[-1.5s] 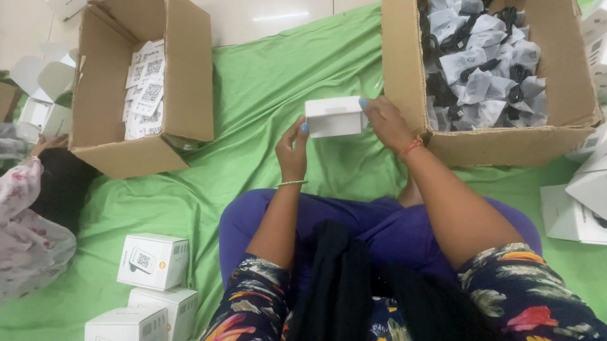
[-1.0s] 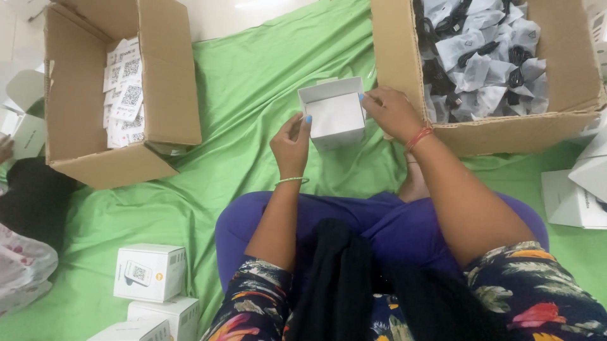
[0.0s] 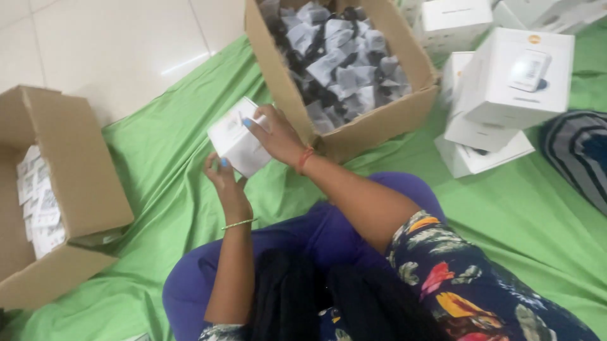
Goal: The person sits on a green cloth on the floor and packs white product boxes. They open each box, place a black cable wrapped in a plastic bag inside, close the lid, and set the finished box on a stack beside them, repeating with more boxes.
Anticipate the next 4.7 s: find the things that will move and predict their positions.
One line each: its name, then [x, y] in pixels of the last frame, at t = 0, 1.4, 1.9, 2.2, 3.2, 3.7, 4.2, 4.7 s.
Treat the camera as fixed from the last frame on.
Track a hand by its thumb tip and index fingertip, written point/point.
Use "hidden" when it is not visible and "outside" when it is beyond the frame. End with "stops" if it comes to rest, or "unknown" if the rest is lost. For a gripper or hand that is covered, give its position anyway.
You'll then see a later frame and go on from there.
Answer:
white product box: outside outside outside outside [110, 257] [257, 153] [266, 145] [269, 145]
left hand: [228, 159]/[222, 153] [210, 179]/[181, 169] [156, 321]/outside [155, 327]/outside [133, 261]/[103, 249] [238, 153]/[207, 141] [279, 168]/[257, 150] [287, 179]/[274, 148]
right hand: [248, 124]/[258, 115] [236, 192]/[212, 156] [169, 309]/[149, 288] [186, 315]/[163, 290] [195, 230]/[190, 206] [292, 138]/[283, 125] [290, 152]/[289, 153] [303, 147]/[306, 162]

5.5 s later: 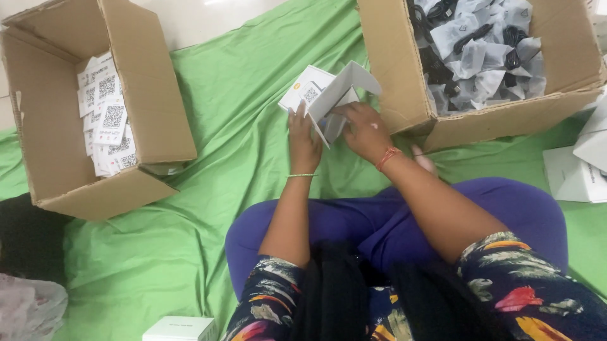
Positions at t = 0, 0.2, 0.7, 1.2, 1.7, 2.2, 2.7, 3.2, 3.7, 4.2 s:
white product box: [322, 99] [322, 98] [328, 106] [326, 102] [325, 104] [330, 103] [323, 101] [339, 105] [335, 109] [343, 113]
black cable in plastic bag: hidden hidden hidden hidden hidden hidden hidden [393, 93] [432, 43] hidden
left hand: [319, 132]/[316, 111] [312, 125]/[308, 107] [324, 125]/[317, 103] [308, 111]/[307, 105] [319, 121]/[316, 106] [322, 120]/[314, 104] [320, 118]/[312, 102] [305, 145]/[323, 105] [419, 87]/[408, 44] [338, 156]/[321, 122]
right hand: [345, 126]/[334, 111] [347, 129]/[331, 112] [342, 147]/[335, 138] [339, 147]/[330, 132] [334, 126]/[324, 116] [326, 117]/[330, 111] [329, 121]/[327, 115] [389, 104]/[395, 90] [448, 35]/[431, 33] [359, 144]/[342, 108]

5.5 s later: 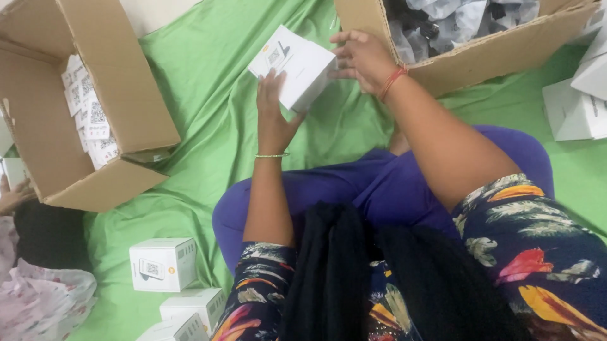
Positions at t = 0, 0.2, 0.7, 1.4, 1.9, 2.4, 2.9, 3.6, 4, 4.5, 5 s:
white product box: [292, 68] [284, 65] [277, 63] [285, 65] [295, 67] [292, 68] [294, 81] [300, 92] [305, 94] [296, 96] outside
left hand: [303, 113]/[281, 74] [277, 86]/[266, 72] [267, 88]/[264, 72] [280, 91]/[274, 82] [300, 121]/[288, 82] [303, 110]/[275, 87] [260, 97]/[267, 96] [272, 103]/[263, 77] [287, 107]/[276, 82] [277, 103]/[265, 92] outside
right hand: [344, 46]/[333, 42] [338, 84]/[337, 90] [281, 114]/[278, 105] [310, 122]/[293, 108] [339, 90]/[328, 79] [339, 105]/[309, 81] [324, 39]/[321, 54] [326, 84]/[318, 44] [310, 93]/[313, 59] [301, 87]/[308, 61] outside

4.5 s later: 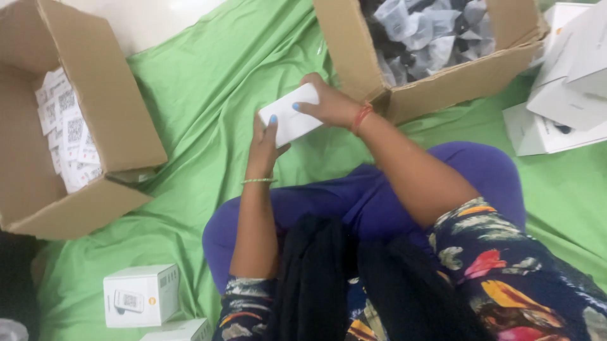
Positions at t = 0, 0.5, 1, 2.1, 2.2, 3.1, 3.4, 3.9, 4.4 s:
white product box: [291, 115] outside outside hidden hidden hidden hidden hidden hidden
white product box: [141, 296] hidden hidden [126, 288] [138, 273] [120, 262] [142, 207] [284, 94] [285, 110]
left hand: [273, 121]/[259, 110] outside outside [152, 238]/[118, 238] [149, 257]/[113, 272] [130, 286]/[117, 290] [117, 242]/[98, 227] [256, 116]/[229, 107] [286, 129]/[280, 115]
right hand: [296, 107]/[302, 83] outside outside [217, 190]/[201, 179] [192, 224]/[172, 213] [147, 255]/[147, 238] [182, 183]/[180, 147] [313, 100]/[308, 97] [312, 121]/[312, 125]

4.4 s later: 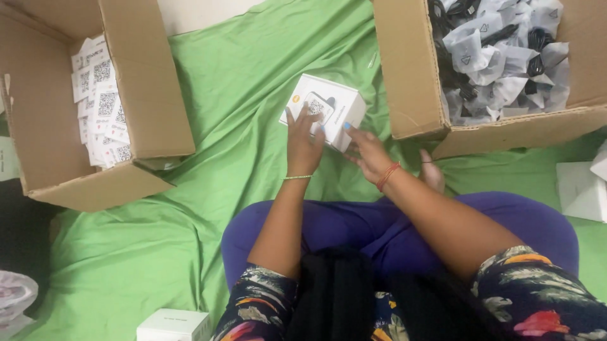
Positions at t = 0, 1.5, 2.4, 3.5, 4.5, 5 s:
white product box: [323, 112] [328, 108] [327, 106] [327, 99] [331, 118] [337, 119]
left hand: [321, 131]/[319, 116] [321, 122]/[319, 101] [318, 118]/[316, 99] [317, 110]/[314, 94] [441, 79]/[446, 53] [322, 134]/[305, 110]
right hand: [349, 128]/[346, 131] [337, 149]/[334, 143] [332, 121]/[327, 111] [328, 118]/[329, 110] [457, 48]/[465, 40] [390, 78]/[419, 41]

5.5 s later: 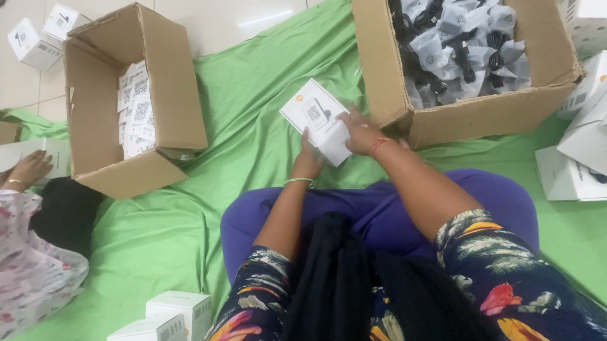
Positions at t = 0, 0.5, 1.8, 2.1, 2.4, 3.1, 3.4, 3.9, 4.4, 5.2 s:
white product box: [319, 120] [313, 114] [318, 117] [315, 125] [317, 126] [349, 11] outside outside outside hidden
left hand: [322, 158]/[302, 128] [290, 125]/[283, 117] [299, 125]/[286, 116] [281, 120]/[287, 114] [308, 135]/[300, 136] [331, 85]/[286, 56] [519, 158]/[511, 99] [583, 215]/[593, 183] [582, 204]/[596, 184] [207, 184]/[184, 170]
right hand: [351, 146]/[337, 113] [343, 93]/[345, 103] [333, 130]/[327, 100] [328, 106]/[334, 96] [336, 133]/[344, 111] [361, 35]/outside outside [605, 245]/outside [569, 250]/[589, 264] [261, 190]/[247, 165]

